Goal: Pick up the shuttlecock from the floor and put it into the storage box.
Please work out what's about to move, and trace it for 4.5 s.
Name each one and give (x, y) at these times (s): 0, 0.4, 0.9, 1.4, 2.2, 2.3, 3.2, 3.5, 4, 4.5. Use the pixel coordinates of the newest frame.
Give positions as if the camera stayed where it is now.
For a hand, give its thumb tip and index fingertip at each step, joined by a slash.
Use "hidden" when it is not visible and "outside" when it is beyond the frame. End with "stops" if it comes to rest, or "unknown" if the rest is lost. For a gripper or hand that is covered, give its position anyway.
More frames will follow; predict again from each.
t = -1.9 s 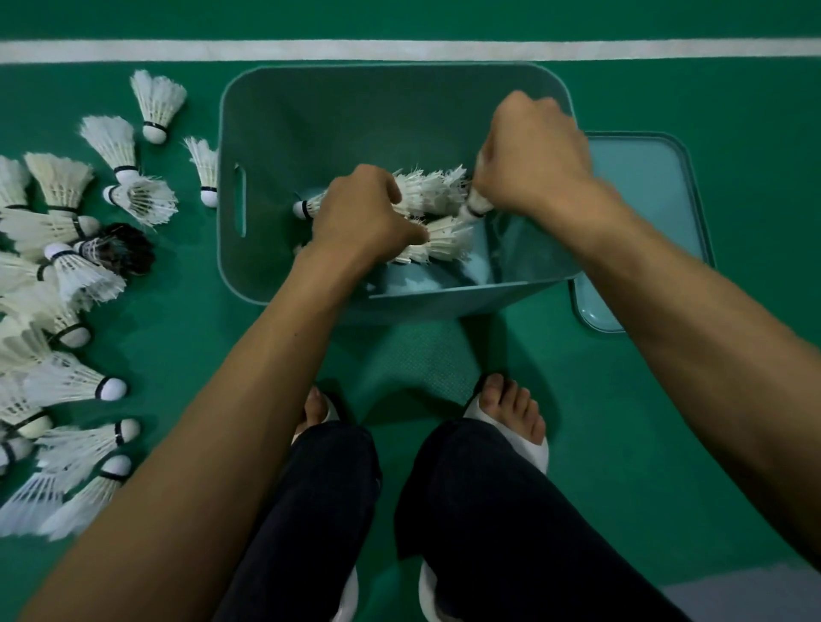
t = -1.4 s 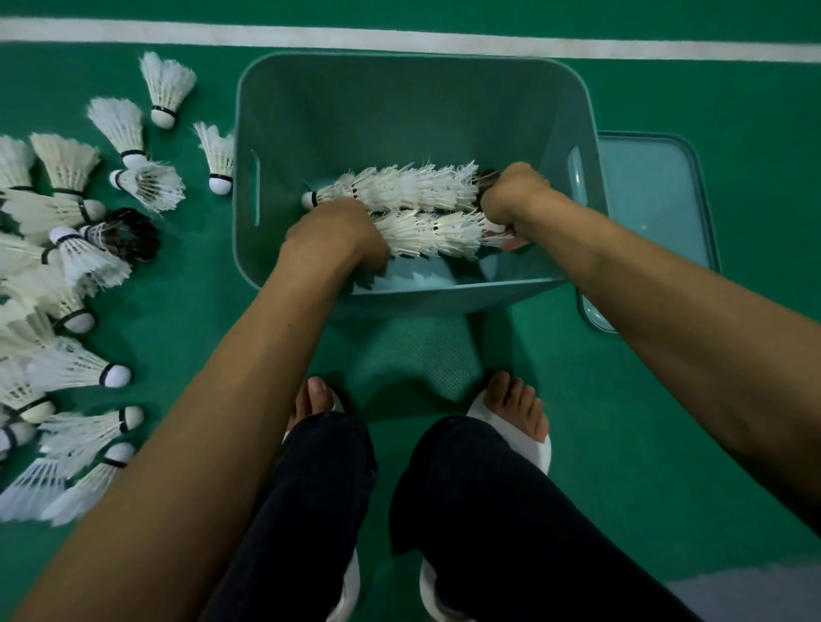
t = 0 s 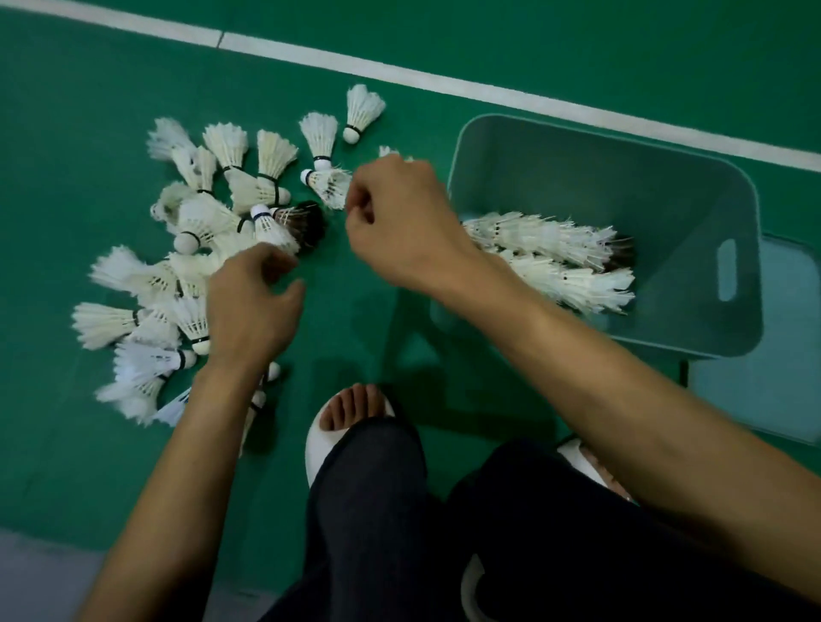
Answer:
frayed white feather shuttlecock: (246, 371) (246, 371) (321, 332) (330, 315) (310, 277) (287, 262) (498, 303) stops
worn white feather shuttlecock: hidden hidden (208, 387) (257, 384) (302, 354) (307, 327) (560, 192) (553, 198) (535, 278) (544, 306)
bright white shuttlecock: hidden (118, 375) (190, 341) (190, 341) (253, 338) (249, 311) (557, 174) (549, 175) (544, 201) (540, 223)
white plastic shuttlecock: (174, 409) (174, 409) (298, 340) (322, 296) stops
left hand: (296, 284)/(293, 269) (216, 362)/(185, 367) (287, 340)/(284, 319) (273, 394)/(254, 364) (297, 346)/(293, 357) (300, 316)/(300, 321) (534, 188)/(506, 219) (529, 196)/(502, 222) (525, 243)/(535, 253) (508, 229)/(527, 219)
right hand: (365, 211)/(356, 222) (298, 344)/(270, 313) (326, 340)/(338, 316) (344, 321)/(349, 318) (314, 270)/(333, 298) (306, 246)/(324, 276) (502, 308)/(504, 312) (493, 289)/(506, 295) (550, 277)/(553, 258) (554, 306)/(559, 311)

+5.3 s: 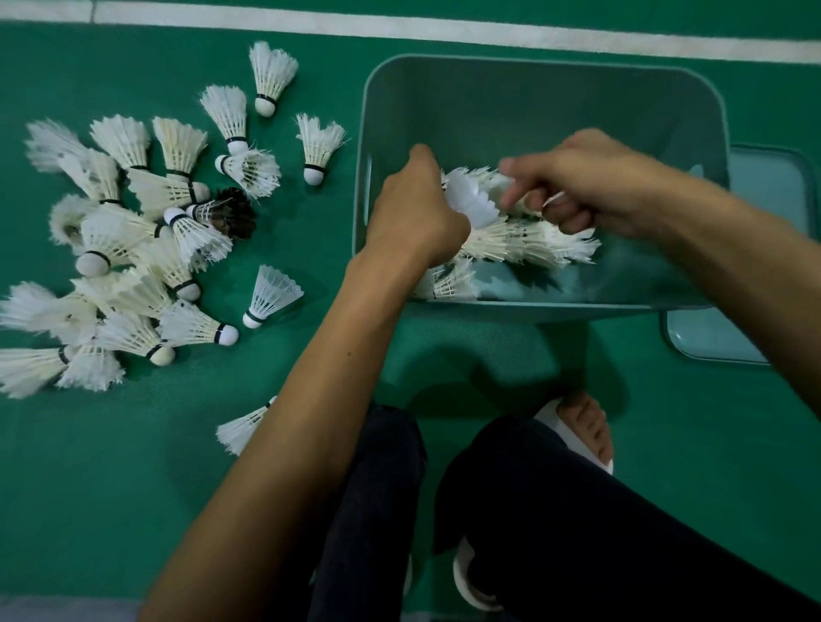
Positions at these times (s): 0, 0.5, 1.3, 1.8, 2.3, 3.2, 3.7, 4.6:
bright white shuttlecock: (470, 199) (515, 274) (464, 281) (478, 275) (478, 275) (478, 275) (478, 275) hidden
white plastic shuttlecock: (271, 296) (271, 296) (271, 296) (271, 296) (271, 296) (392, 127) (569, 273) (488, 281)
white feather shuttlecock: (242, 430) (242, 430) (242, 430) (247, 427) (251, 424) (258, 185) (521, 185) (508, 191)
white feather shuttlecock: (195, 326) (195, 326) (195, 326) (195, 326) (195, 326) (230, 168) (473, 154) (464, 166)
left hand: (450, 223)/(435, 171) (422, 246)/(428, 235) (423, 261)/(429, 278) (380, 196)/(385, 190) (272, 446)/(253, 427) (302, 190)/(286, 203) (548, 209)/(505, 192) (530, 212)/(484, 195)
right hand: (494, 173)/(503, 209) (529, 269)/(537, 271) (472, 283)/(484, 281) (437, 188)/(441, 221) (290, 331)/(275, 312) (435, 133)/(418, 137) (574, 268)/(587, 249) (548, 275)/(549, 258)

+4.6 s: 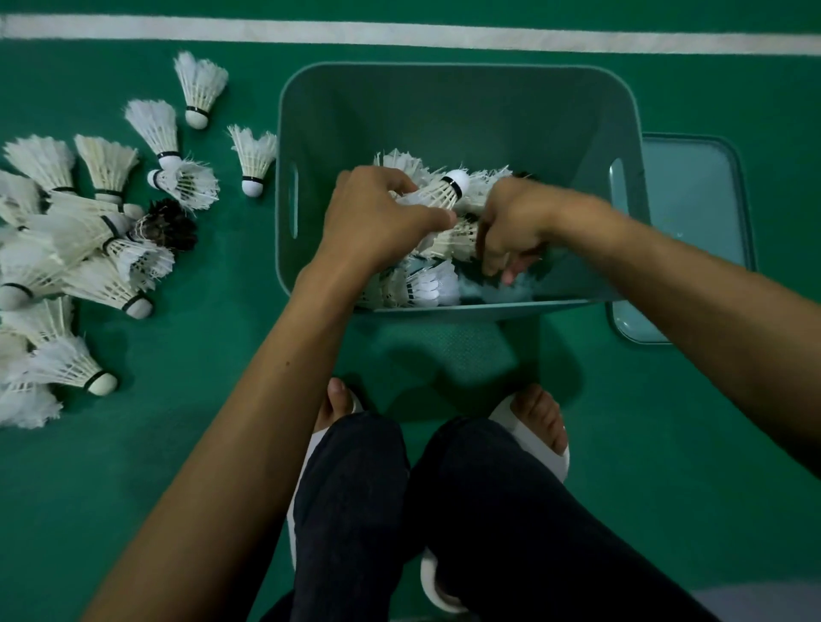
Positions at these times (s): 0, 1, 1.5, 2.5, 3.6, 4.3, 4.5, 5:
white feather shuttlecock: (436, 194) (434, 184) (520, 260) (458, 282) stops
white feather shuttlecock: (400, 169) (388, 152) (383, 175) (462, 195) (485, 279) stops
left hand: (462, 213)/(422, 197) (482, 187)/(443, 183) (400, 220)/(400, 201) (428, 235)/(469, 227) (377, 275)/(389, 279) (381, 260)/(401, 261) (357, 202)/(379, 196) (82, 363)/(8, 369)
right hand: (493, 273)/(494, 256) (460, 184)/(458, 186) (527, 242)/(526, 235) (479, 193)/(482, 195) (497, 279)/(497, 271) (471, 241)/(497, 248) (405, 175)/(427, 193) (94, 285)/(93, 289)

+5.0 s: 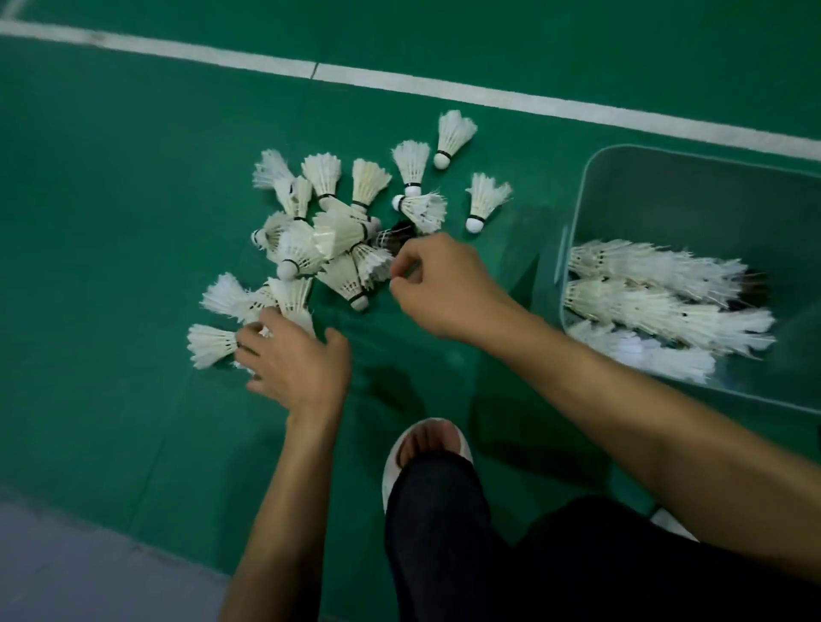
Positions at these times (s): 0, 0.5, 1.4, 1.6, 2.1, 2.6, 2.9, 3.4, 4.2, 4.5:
white feather shuttlecock: (297, 335) (294, 335) (686, 236) (760, 279) (704, 313) (709, 324) (739, 330) (803, 298) (763, 380) (743, 374)
cream feather shuttlecock: (291, 295) (291, 295) (599, 188) (692, 224) (668, 268) (673, 276) (684, 275) (700, 266) (626, 295) (622, 296)
white feather shuttlecock: (373, 263) (367, 260) (771, 196) (808, 304) (745, 378) (707, 369) stops
left hand: (329, 337)/(280, 326) (312, 356)/(278, 330) (676, 236)/(632, 203) (741, 276)/(713, 240) (712, 312)/(678, 271) (725, 329)/(688, 275) (730, 331)/(694, 286) (758, 317)/(731, 271) (630, 329)/(640, 304) (627, 326)/(630, 304)
right hand: (400, 283)/(392, 285) (363, 245)/(353, 265) outside outside (771, 351)/(777, 348) (725, 375)/(734, 372) (775, 305)/(778, 313) outside/(799, 289) (778, 362)/(776, 358) (761, 357)/(760, 341)

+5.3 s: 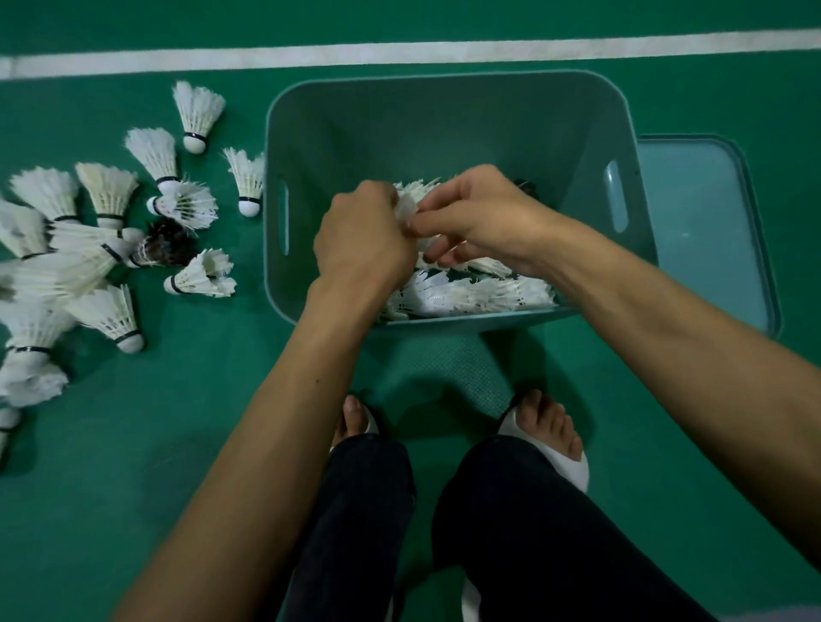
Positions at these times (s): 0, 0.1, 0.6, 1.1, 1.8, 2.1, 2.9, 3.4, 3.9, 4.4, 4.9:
cream feather shuttlecock: (408, 208) (403, 202) (355, 182) (346, 194) stops
ragged cream feather shuttlecock: (201, 276) (201, 276) (201, 276) (201, 276) (201, 276) (213, 277) (162, 210) (343, 105) (437, 171) (379, 182) (352, 195)
cream feather shuttlecock: (110, 317) (110, 317) (110, 317) (110, 317) (110, 317) (110, 315) (138, 272) (210, 179) (436, 239) (414, 252) (428, 224)
white feather shuttlecock: (80, 268) (80, 268) (80, 268) (80, 268) (80, 268) (80, 268) (108, 264) (135, 135) (394, 196) (371, 219) (380, 196)
left hand: (394, 235)/(399, 220) (394, 226)/(389, 205) (376, 223)/(348, 183) (356, 214)/(358, 176) (113, 311)/(80, 308) (145, 316)/(110, 336) (152, 282)/(154, 303) (239, 207)/(197, 174) (440, 282)/(400, 264) (428, 289)/(390, 279) (455, 251)/(412, 258)
right hand: (402, 226)/(413, 234) (406, 225)/(411, 226) (374, 188)/(372, 182) (389, 137)/(418, 154) (129, 277)/(135, 289) (196, 324)/(182, 301) (105, 235)/(107, 204) (355, 97)/(365, 62) (462, 157)/(469, 150) (395, 171)/(408, 163) (459, 174)/(472, 206)

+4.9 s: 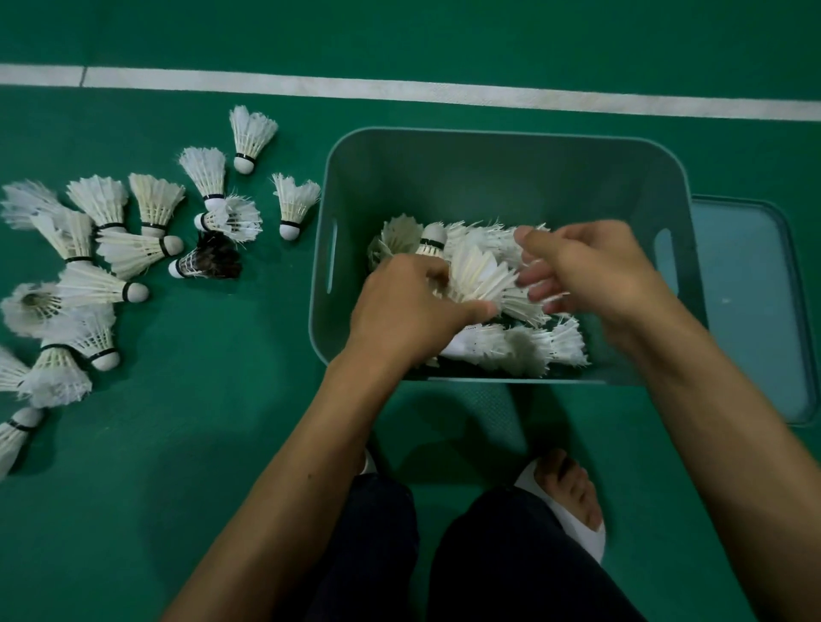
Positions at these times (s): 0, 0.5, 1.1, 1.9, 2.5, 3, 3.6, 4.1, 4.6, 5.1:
cream feather shuttlecock: (395, 240) (395, 240) (395, 240) (395, 240) (389, 230) (383, 220) (384, 221) (372, 221) (358, 220) hidden
ragged cream feather shuttlecock: (408, 235) (408, 235) (408, 235) (408, 235) (416, 223) (422, 215) (428, 224) hidden hidden hidden
cream feather shuttlecock: (477, 276) (508, 231) (406, 225) (412, 233) (407, 235) (443, 219) (447, 225) (430, 240) hidden hidden
white feather shuttlecock: (431, 242) (435, 260) (431, 302) (481, 248) (433, 221) (476, 225) (475, 226) (467, 238) hidden hidden
black feather shuttlecock: (209, 258) (209, 258) (209, 258) (209, 258) (209, 258) (209, 258) (209, 258) (209, 258) (220, 253) (259, 270)
left hand: (501, 305)/(455, 304) (494, 317)/(466, 315) (468, 345)/(440, 352) (535, 278)/(522, 222) (407, 282)/(351, 229) (421, 255)/(428, 208) (418, 257)/(429, 195) (393, 229)/(389, 170) (200, 281)/(170, 245) (241, 282)/(226, 248)
right hand: (513, 229)/(521, 259) (522, 230)/(530, 227) (403, 232)/(405, 236) (503, 222)/(509, 240) (437, 213)/(436, 236) (495, 221)/(493, 215) (473, 193)/(496, 210) (451, 161)/(467, 188) (231, 149)/(242, 159) (264, 191)/(265, 174)

